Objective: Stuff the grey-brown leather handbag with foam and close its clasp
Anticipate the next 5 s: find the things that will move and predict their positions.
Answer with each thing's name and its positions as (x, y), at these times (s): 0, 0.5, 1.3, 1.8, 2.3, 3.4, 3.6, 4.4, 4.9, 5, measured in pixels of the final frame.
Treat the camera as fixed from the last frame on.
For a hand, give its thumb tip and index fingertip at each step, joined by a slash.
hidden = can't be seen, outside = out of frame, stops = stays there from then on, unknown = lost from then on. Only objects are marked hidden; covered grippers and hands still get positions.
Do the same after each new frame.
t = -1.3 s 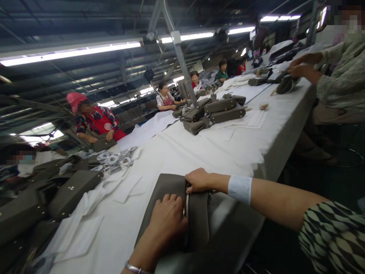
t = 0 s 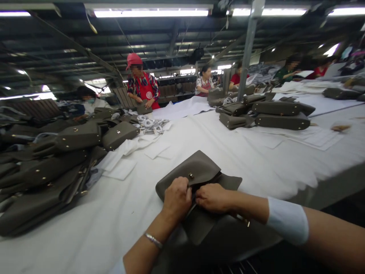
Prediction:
grey-brown leather handbag: (195, 190) (198, 193) (185, 170) (198, 165) (190, 159) (193, 160) (193, 160) (193, 160) (199, 159) (199, 156)
white foam sheet: (156, 149) (156, 149) (156, 149) (156, 149) (156, 149) (157, 153) (166, 153) (198, 145) (212, 153) (211, 154)
left hand: (187, 188)/(189, 191) (182, 175)/(179, 181) (159, 172)/(159, 172) (185, 165)/(180, 164) (177, 173)/(180, 163) (137, 150)/(144, 147) (146, 151)/(151, 147) (171, 158)/(177, 158) (198, 146)/(197, 149) (199, 147)/(195, 150)
right hand: (198, 200)/(200, 203) (185, 210)/(187, 214) (191, 176)/(199, 178) (200, 154)/(207, 158) unknown

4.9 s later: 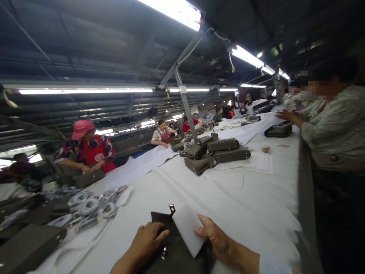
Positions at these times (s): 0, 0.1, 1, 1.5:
grey-brown leather handbag: (174, 251) (173, 245) outside outside
white foam sheet: (189, 228) (188, 230) (151, 251) (153, 234)
left hand: (167, 228)/(167, 231) (169, 227)/(166, 234) outside outside
right hand: (195, 232)/(185, 220) (196, 231)/(185, 221) outside/(158, 260) (146, 256)/(148, 241)

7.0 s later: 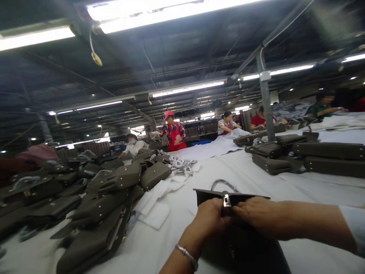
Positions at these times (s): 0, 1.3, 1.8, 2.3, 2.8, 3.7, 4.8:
grey-brown leather handbag: (240, 237) (242, 216) (241, 219) (241, 219) (249, 238) (252, 244) (234, 223)
left hand: (230, 221)/(230, 215) (241, 230)/(239, 228) unknown
right hand: (255, 227)/(238, 219) (259, 224)/(251, 222) (262, 229)/(253, 228) (264, 233)/(263, 234) (269, 226)/(268, 229) (272, 228)/(268, 233) (268, 231)/(260, 230)

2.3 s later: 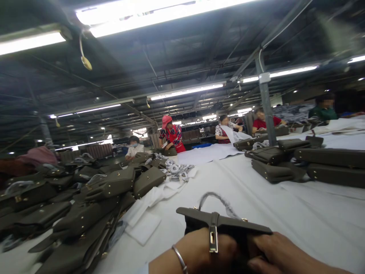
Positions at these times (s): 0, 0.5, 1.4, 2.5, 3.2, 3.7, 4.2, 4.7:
grey-brown leather handbag: (231, 244) (238, 270) outside (222, 247) (222, 248) (231, 250) (229, 265) (225, 249)
left hand: (228, 268)/(228, 271) (226, 246)/(231, 241) (259, 263)/(251, 261) (256, 268)/(248, 247) (249, 253)/(248, 235) (212, 232)/(214, 222) (193, 217)/(193, 216) (190, 225)/(191, 226)
right hand: (256, 265)/(255, 266) (261, 258)/(260, 262) (265, 261)/(261, 266) (261, 261)/(253, 259) (263, 262)/(250, 257) (262, 260)/(260, 264) (263, 261)/(251, 253) (261, 240)/(272, 232)

